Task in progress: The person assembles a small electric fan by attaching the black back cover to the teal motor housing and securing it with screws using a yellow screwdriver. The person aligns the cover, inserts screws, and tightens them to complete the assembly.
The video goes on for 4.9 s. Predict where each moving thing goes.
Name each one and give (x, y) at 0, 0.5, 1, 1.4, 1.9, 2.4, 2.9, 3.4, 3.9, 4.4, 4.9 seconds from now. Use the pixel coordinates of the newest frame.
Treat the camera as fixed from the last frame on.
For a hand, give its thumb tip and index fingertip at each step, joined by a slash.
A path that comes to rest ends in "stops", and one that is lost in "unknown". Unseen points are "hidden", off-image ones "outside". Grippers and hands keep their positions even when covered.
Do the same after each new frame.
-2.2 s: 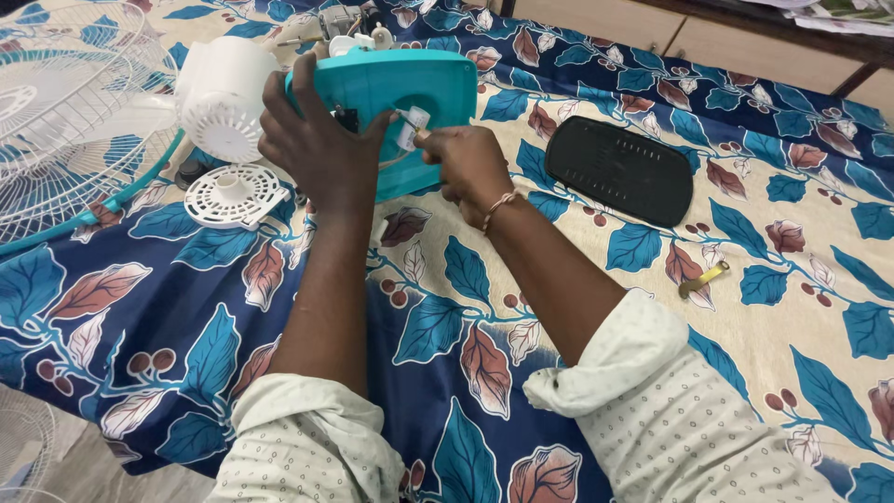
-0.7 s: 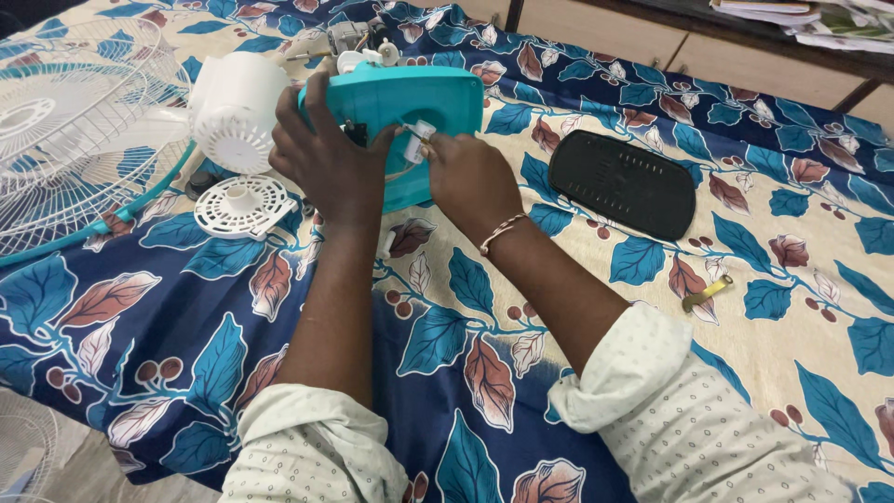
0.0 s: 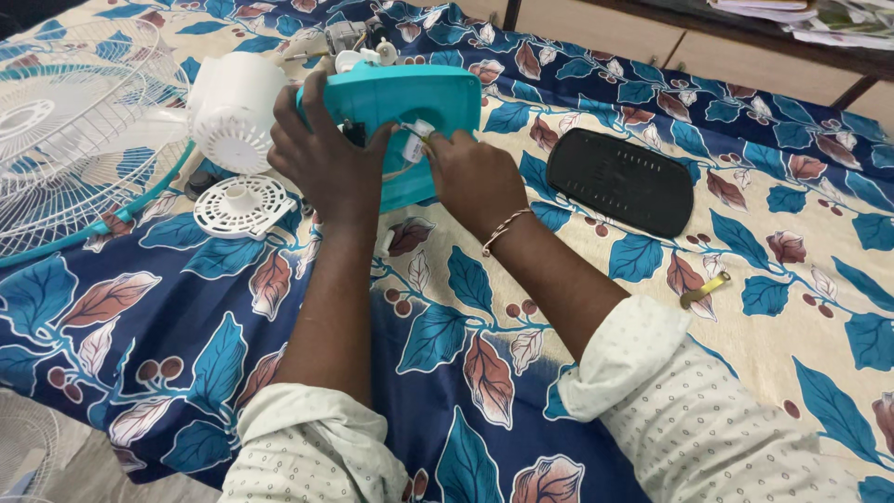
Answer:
yellow screwdriver: (427, 142) (423, 147) (426, 144) (431, 149) (430, 139) (438, 141) (424, 146) (417, 144) (421, 147) (497, 189) (518, 195)
left hand: (395, 130)/(319, 73) (393, 128)/(318, 70) (392, 126)/(319, 73) (391, 126)/(320, 73) (389, 123)/(320, 74) (388, 121)/(322, 75) (386, 122)/(319, 76) (381, 117)/(317, 72) (376, 118)/(316, 74) (331, 95)/(308, 98) (326, 100)/(314, 112)
right hand: (430, 156)/(436, 148) (424, 147)/(422, 160) (428, 142)/(433, 153) (438, 137)/(421, 157) (434, 152)/(432, 140) (428, 141)/(429, 146) (428, 151)/(430, 159) (427, 157)/(428, 147) (431, 148)/(419, 156) (501, 194)/(511, 171) (533, 198)/(525, 179)

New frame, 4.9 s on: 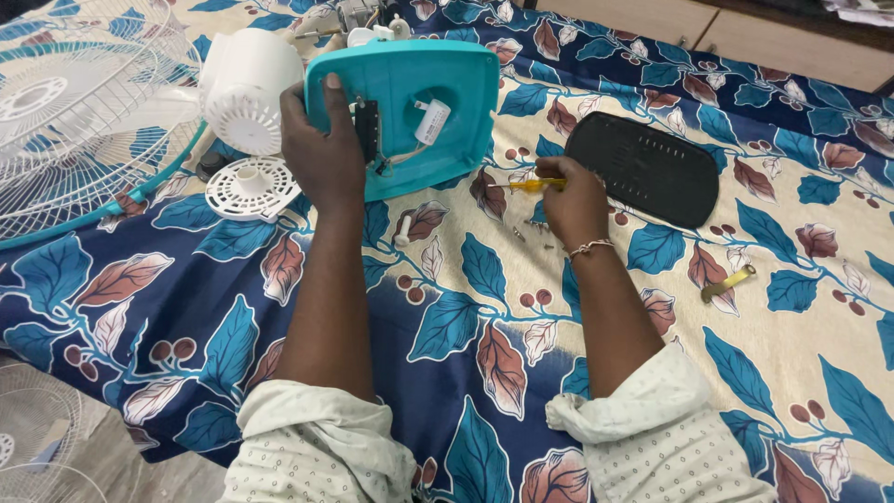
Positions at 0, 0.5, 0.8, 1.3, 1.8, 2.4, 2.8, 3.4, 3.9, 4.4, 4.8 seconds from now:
black vented cover plate: (643, 169) (643, 169) (643, 169) (645, 176) (657, 163) (599, 139) (606, 133) (473, 132) (493, 77) (430, 114) (415, 115)
left hand: (331, 78)/(319, 91) (264, 96)/(300, 99) (267, 100)/(304, 99) (267, 102)/(306, 102) (274, 101)/(302, 105) (476, 155)/(461, 82) (504, 167)/(488, 91) (424, 102)/(400, 83) (378, 92)/(381, 93) (350, 86)/(333, 51) (251, 77)/(302, 112)
right hand: (547, 185)/(539, 164) (575, 179)/(572, 157) (598, 195)/(591, 175) (604, 189)/(592, 181) (609, 170)/(609, 168) (581, 135)/(577, 127) (568, 126)/(552, 116) (501, 95)/(523, 66) (551, 125)/(538, 110) (487, 159)/(503, 137) (497, 161)/(489, 151)

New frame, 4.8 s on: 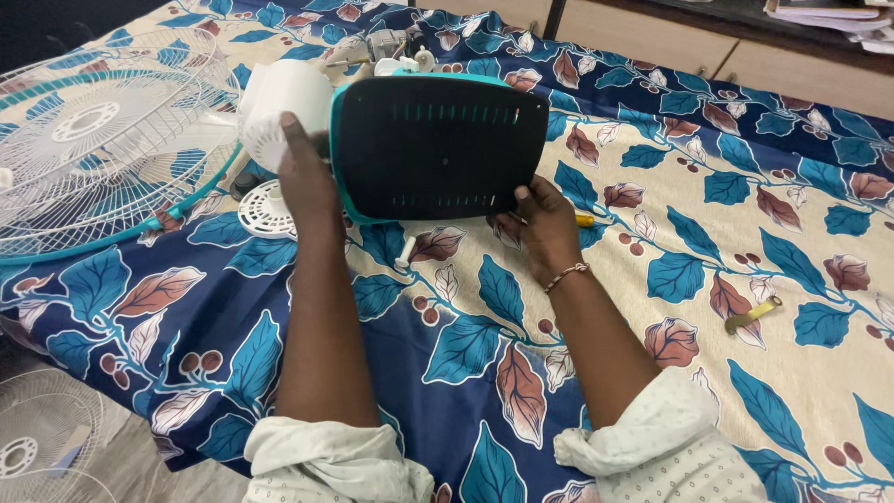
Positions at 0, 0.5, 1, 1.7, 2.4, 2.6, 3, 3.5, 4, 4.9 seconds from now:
teal fan base housing: (419, 144) (423, 140) (420, 124) (429, 117) (428, 121) (425, 124) (420, 116) (416, 119) (412, 117) (418, 98)
black vented cover plate: (441, 148) (435, 154) (440, 141) (443, 136) (426, 141) (424, 143) (421, 132) (413, 138) (411, 149) (422, 136)
left hand: (290, 112)/(334, 143) (296, 110)/(358, 118) (362, 127)/(361, 111) (390, 133)/(352, 99) (362, 127)/(336, 98) (359, 128)/(333, 98) (356, 119)/(329, 97) (338, 120)/(324, 96) (350, 116)/(326, 112) (356, 99)/(342, 108)
right hand: (519, 190)/(510, 179) (512, 193)/(505, 184) (508, 185)/(503, 171) (491, 181)/(506, 151) (491, 179)/(484, 178) (490, 181)/(485, 172) (496, 172)/(498, 148) (489, 179)/(489, 154) (490, 143)/(491, 130) (501, 108)/(499, 93)

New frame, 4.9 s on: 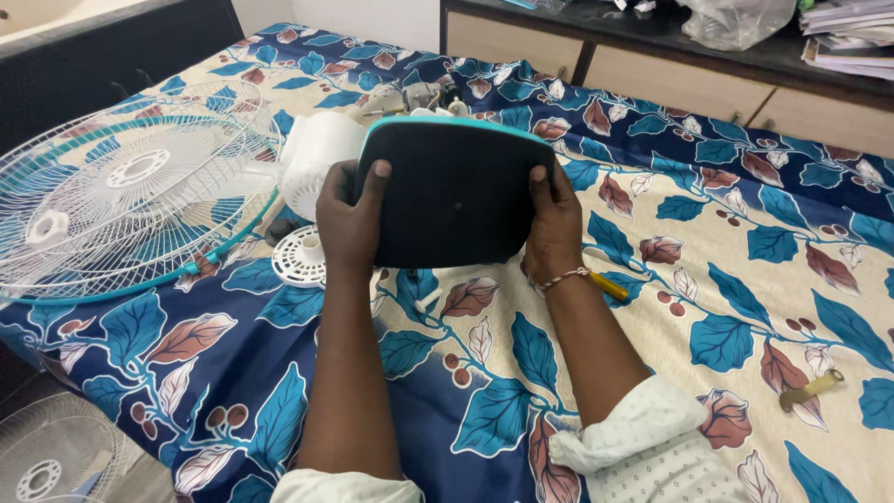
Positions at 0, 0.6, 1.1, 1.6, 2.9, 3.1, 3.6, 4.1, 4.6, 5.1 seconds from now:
teal fan base housing: (454, 187) (455, 161) (443, 187) (461, 203) (482, 194) (481, 196) (484, 208) (489, 218) stops
black vented cover plate: (454, 196) (456, 165) (444, 195) (462, 213) (485, 202) (485, 205) (488, 216) (493, 226) stops
left hand: (388, 162)/(375, 167) (410, 184)/(390, 167) (399, 180)/(367, 159) (425, 190)/(399, 180) (441, 247)/(410, 195) (443, 250)/(416, 195) (443, 253)/(420, 211) (371, 184)/(387, 202) (388, 292)/(394, 280) (411, 296)/(408, 280)
right hand: (537, 168)/(534, 150) (554, 183)/(525, 164) (527, 189)/(516, 172) (546, 160)/(529, 154) (575, 173)/(546, 165) (572, 170)/(548, 165) (589, 174)/(578, 170) (633, 237)/(623, 239) (621, 311)/(616, 301) (606, 332)/(606, 318)

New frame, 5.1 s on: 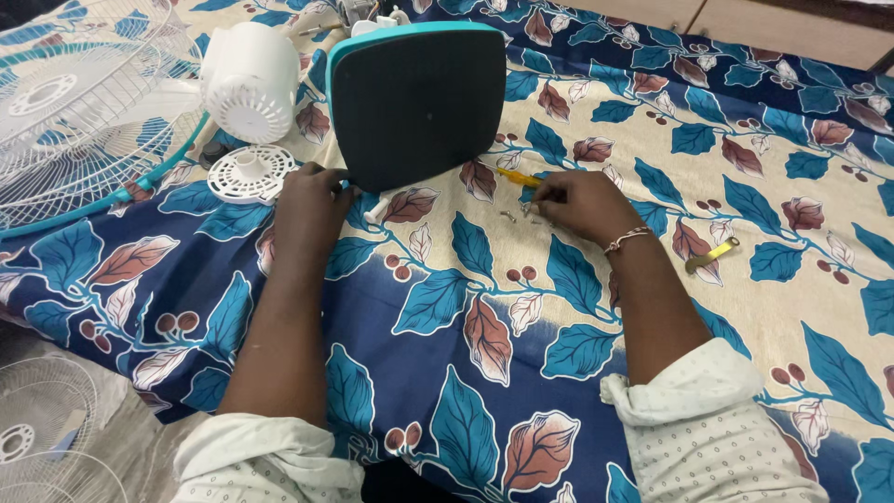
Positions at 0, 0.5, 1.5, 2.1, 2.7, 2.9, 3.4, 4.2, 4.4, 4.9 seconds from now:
black vented cover plate: (420, 109) (420, 109) (468, 159) (434, 133) (444, 160) (440, 145) (426, 109) (428, 106) (425, 105) (427, 97)
left hand: (354, 191)/(349, 176) (348, 173)/(346, 178) (374, 187)/(380, 199) (390, 232)/(393, 231) (410, 224)/(406, 213) (387, 193)/(358, 202) (366, 152)/(340, 153) (357, 150)/(344, 163) (357, 147)/(343, 160) (358, 141)/(339, 156)
right hand: (537, 211)/(538, 201) (495, 181)/(493, 177) (469, 194)/(460, 178) (423, 166)/(428, 158) (455, 198)/(451, 189) (482, 157)/(493, 150) (501, 94)/(513, 68) (492, 93)/(519, 51) (487, 102)/(518, 50) (490, 105)/(518, 55)

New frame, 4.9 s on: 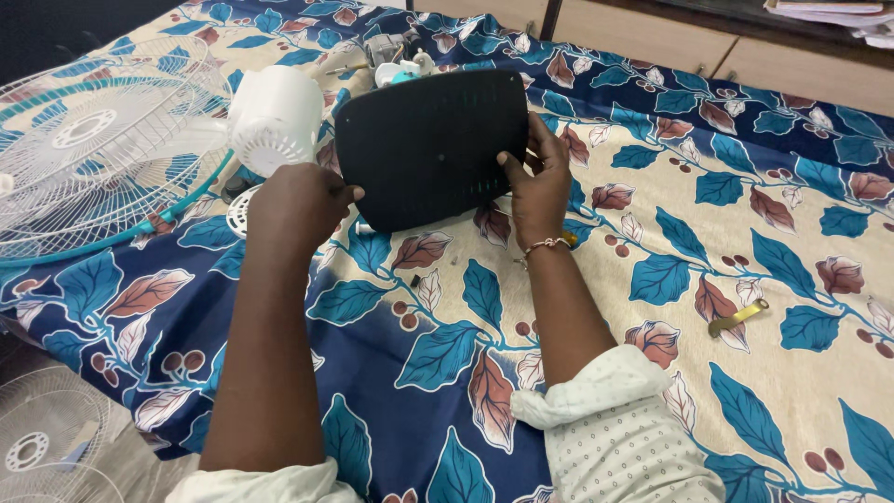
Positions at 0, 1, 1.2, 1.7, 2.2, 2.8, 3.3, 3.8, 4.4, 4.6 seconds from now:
teal fan base housing: (433, 140) (433, 140) (420, 146) (439, 138) (437, 118) (430, 117) (414, 108) (402, 121) (397, 139) (396, 142)
black vented cover plate: (433, 151) (482, 152) (464, 150) (448, 145) (441, 129) (436, 123) (417, 113) (402, 128) (399, 147) (398, 150)
left hand: (361, 193)/(343, 206) (359, 186)/(336, 153) (368, 212)/(361, 170) (341, 186)/(361, 140) (363, 187)/(343, 127) (357, 175)/(338, 127) (334, 161)/(315, 124) (333, 179)/(305, 131) (345, 179)/(318, 157) (340, 161)/(300, 125)
right hand: (498, 158)/(527, 111) (546, 140)/(557, 114) (536, 138)/(551, 112) (526, 140)/(540, 117) (514, 152)/(529, 128) (507, 148)/(523, 129) (493, 151)/(484, 144) (481, 140)/(482, 127) (479, 141)/(481, 130) (478, 144)/(480, 134)

